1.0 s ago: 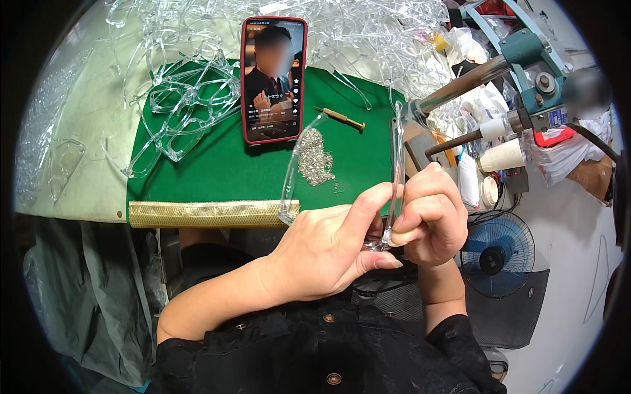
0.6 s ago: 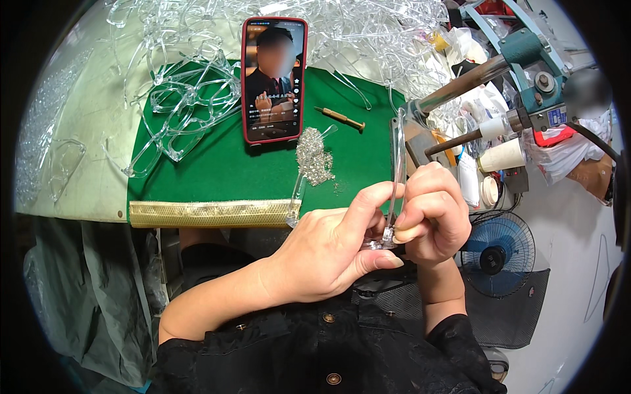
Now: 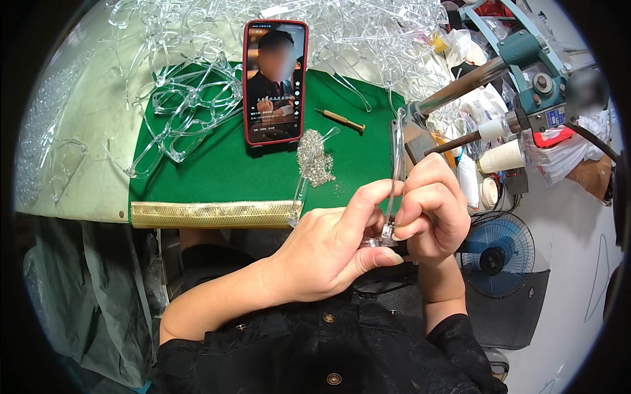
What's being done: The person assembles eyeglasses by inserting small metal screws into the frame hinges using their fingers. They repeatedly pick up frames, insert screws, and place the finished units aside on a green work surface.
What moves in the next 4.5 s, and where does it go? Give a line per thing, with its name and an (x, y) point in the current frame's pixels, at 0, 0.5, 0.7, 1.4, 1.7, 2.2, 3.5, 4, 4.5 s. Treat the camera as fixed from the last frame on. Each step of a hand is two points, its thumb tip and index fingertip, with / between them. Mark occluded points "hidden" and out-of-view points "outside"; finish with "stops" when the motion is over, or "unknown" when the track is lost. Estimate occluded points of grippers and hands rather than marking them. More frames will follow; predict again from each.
clear plastic eyeglass frame: (388, 225) (385, 223) (387, 219) (302, 200) (295, 198) (284, 198) (383, 223) (388, 223) (383, 221)
tiny metal screw: hidden hidden hidden hidden hidden (334, 200) (387, 232) (391, 230) (387, 225)
left hand: (398, 261)/(393, 181) (396, 259)/(389, 178) (394, 262)/(383, 174) (331, 254)/(295, 118) (320, 252)/(286, 114) (311, 252)/(277, 114) (394, 265)/(382, 177) (399, 263)/(385, 177) (399, 259)/(386, 172)
right hand: (382, 235)/(397, 212) (382, 234)/(395, 210) (389, 226)/(402, 203) (360, 199)/(362, 192) (342, 198)/(351, 194) (340, 196)/(347, 193) (384, 237)/(393, 217) (379, 238)/(396, 217) (382, 222)/(397, 213)

